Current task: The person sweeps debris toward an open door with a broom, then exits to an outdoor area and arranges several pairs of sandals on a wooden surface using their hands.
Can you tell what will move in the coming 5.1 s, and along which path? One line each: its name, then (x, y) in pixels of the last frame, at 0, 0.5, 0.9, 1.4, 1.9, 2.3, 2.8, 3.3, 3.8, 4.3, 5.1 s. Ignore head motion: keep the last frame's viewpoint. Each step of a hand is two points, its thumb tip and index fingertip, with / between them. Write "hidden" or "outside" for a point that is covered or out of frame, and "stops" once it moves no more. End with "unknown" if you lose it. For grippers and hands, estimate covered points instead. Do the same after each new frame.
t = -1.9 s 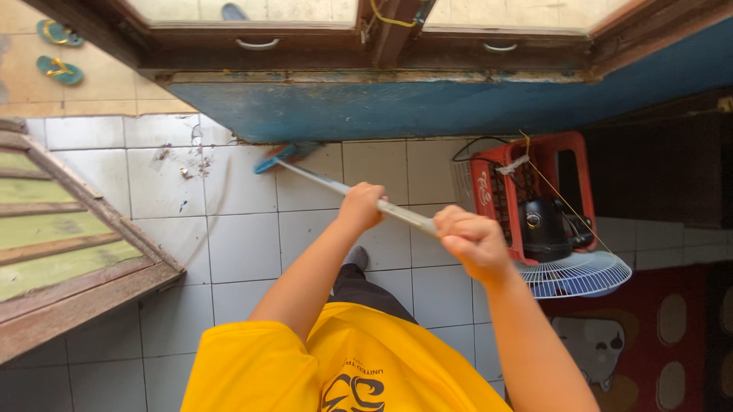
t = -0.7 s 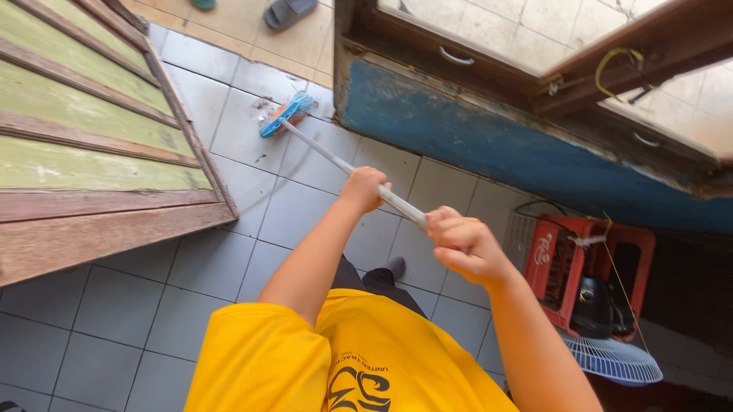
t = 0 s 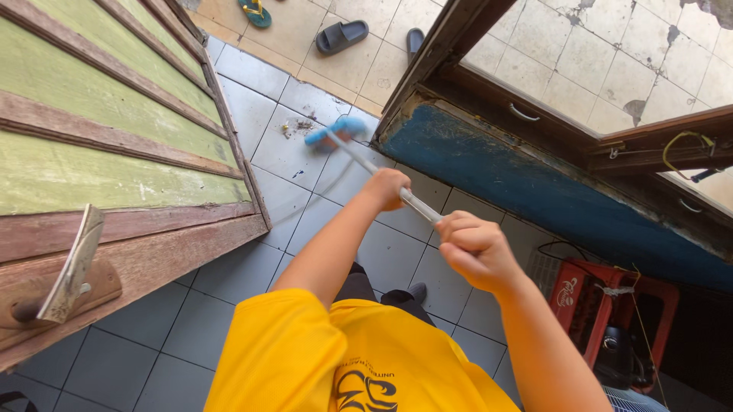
blue broom with gray handle: (373, 171) (364, 178) (328, 205) (332, 78) (346, 163) (336, 99) (335, 98) (303, 127) outside outside outside
left hand: (409, 197)/(405, 196) (447, 194)/(430, 184) (377, 175)/(371, 173) (369, 83)/(364, 79) (387, 115)/(382, 128) (384, 73)/(379, 94) (394, 52)/(384, 79) (343, 93)/(341, 103) outside outside outside
right hand: (445, 250)/(458, 262) (640, 231)/(627, 241) (432, 133)/(452, 141) (410, 121)/(428, 107) (457, 20)/(476, 28) (419, 92)/(440, 80) outside outside outside outside outside

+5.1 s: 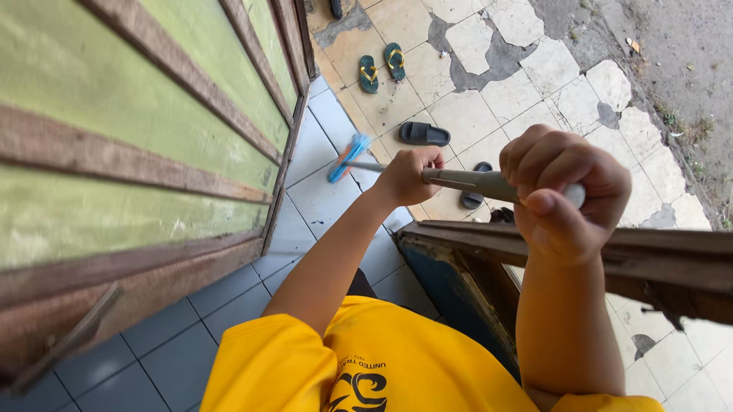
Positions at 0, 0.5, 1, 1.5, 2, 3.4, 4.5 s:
blue broom with gray handle: (433, 176) (364, 318) (423, 298) outside outside (360, 274) (368, 126)
left hand: (442, 176)/(437, 172) (413, 289)/(409, 285) (465, 275)/(458, 269) (330, 392)/(325, 382) (282, 397)/(285, 390) (417, 263)/(404, 260) (410, 140)/(409, 141)
right hand: (529, 195)/(540, 203) (467, 349)/(494, 357) outside outside outside (462, 285)/(475, 306) (424, 132)/(435, 143)

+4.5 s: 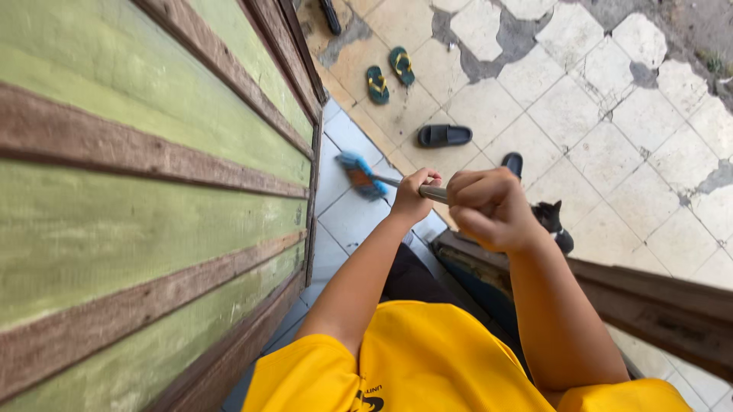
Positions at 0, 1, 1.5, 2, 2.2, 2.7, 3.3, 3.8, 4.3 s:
blue broom with gray handle: (396, 184) (401, 38) (529, 39) (568, 89) (559, 109) (511, 199) (443, 295) (442, 270) (484, 221)
green and brown wooden door: (155, 195) (155, 195) (155, 195) (155, 195) (155, 195) (155, 195) (259, 245) (229, 230) (231, 229)
left hand: (438, 177)/(437, 177) (433, 66)/(434, 61) (526, 39)/(545, 32) (572, 97)/(577, 98) (559, 119)/(565, 122) (507, 205)/(512, 211) (444, 286)/(444, 297) (443, 262)/(441, 278) (486, 215)/(482, 232)
right hand: (462, 211)/(475, 220) outside/(485, 5) outside (572, 153)/(571, 154) (555, 182)/(553, 184) (467, 293)/(462, 299) outside outside (209, 408)/outside

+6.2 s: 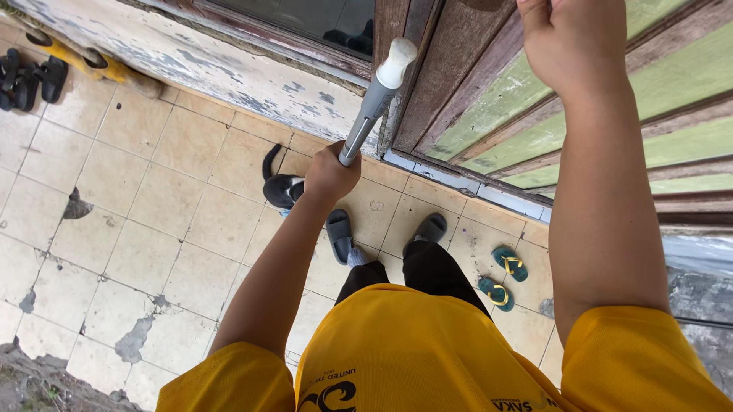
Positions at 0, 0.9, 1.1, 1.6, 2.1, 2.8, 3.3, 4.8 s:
blue broom with gray handle: (349, 152) (351, 130) (361, 121) (375, 128) (384, 115) (401, 208) stops
green and brown wooden door: hidden (632, 44) (644, 44) (548, 117) stops
black long-handled floor brush: (701, 323) (701, 323) (701, 323) (701, 323) (701, 323) (701, 323) (701, 323) outside
left hand: (358, 153)/(354, 153) (385, 116)/(372, 107) (393, 109)/(374, 101) (400, 120)/(384, 112) (421, 112)/(391, 98) (525, 285)/(518, 268) (609, 357)/(605, 341) outside

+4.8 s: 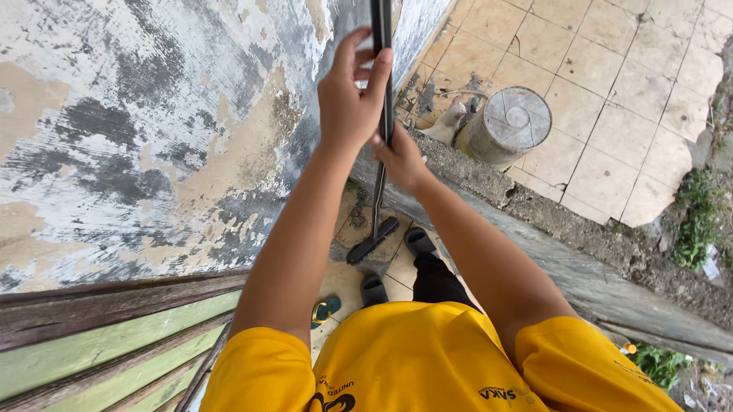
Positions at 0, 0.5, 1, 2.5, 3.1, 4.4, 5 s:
black long-handled floor brush: (386, 126) (460, 36) hidden (382, 60) (395, 104) hidden hidden
green flip-flop with yellow straps: (324, 309) (324, 309) (324, 309) (324, 309) (324, 309) (323, 306) (329, 389)
green flip-flop with yellow straps: (347, 337) (347, 337) (347, 337) (347, 337) (347, 337) (358, 336) (376, 410)
left hand: (391, 61)/(376, 44) outside outside (381, 242)/(367, 250) (413, 357)/(409, 364) (371, 318)/(362, 320) (370, 398)/(377, 407)
right hand: (372, 134)/(375, 128) outside unknown

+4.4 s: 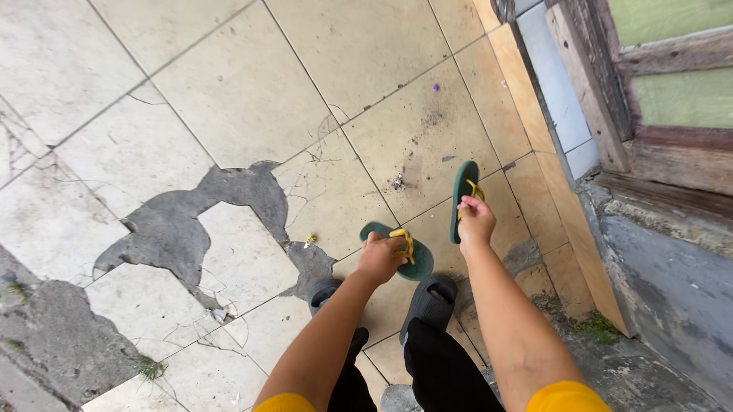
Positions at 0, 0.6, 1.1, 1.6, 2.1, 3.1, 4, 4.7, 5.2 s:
green flip-flop with yellow straps: (464, 200) (402, 301) hidden hidden hidden hidden hidden hidden hidden
green flip-flop with yellow straps: (399, 251) (296, 304) outside hidden hidden hidden hidden hidden hidden
left hand: (402, 264)/(404, 245) (311, 267)/(285, 257) outside outside unknown
right hand: (458, 202)/(458, 197) (421, 243)/(423, 233) (112, 246)/(72, 177) outside unknown

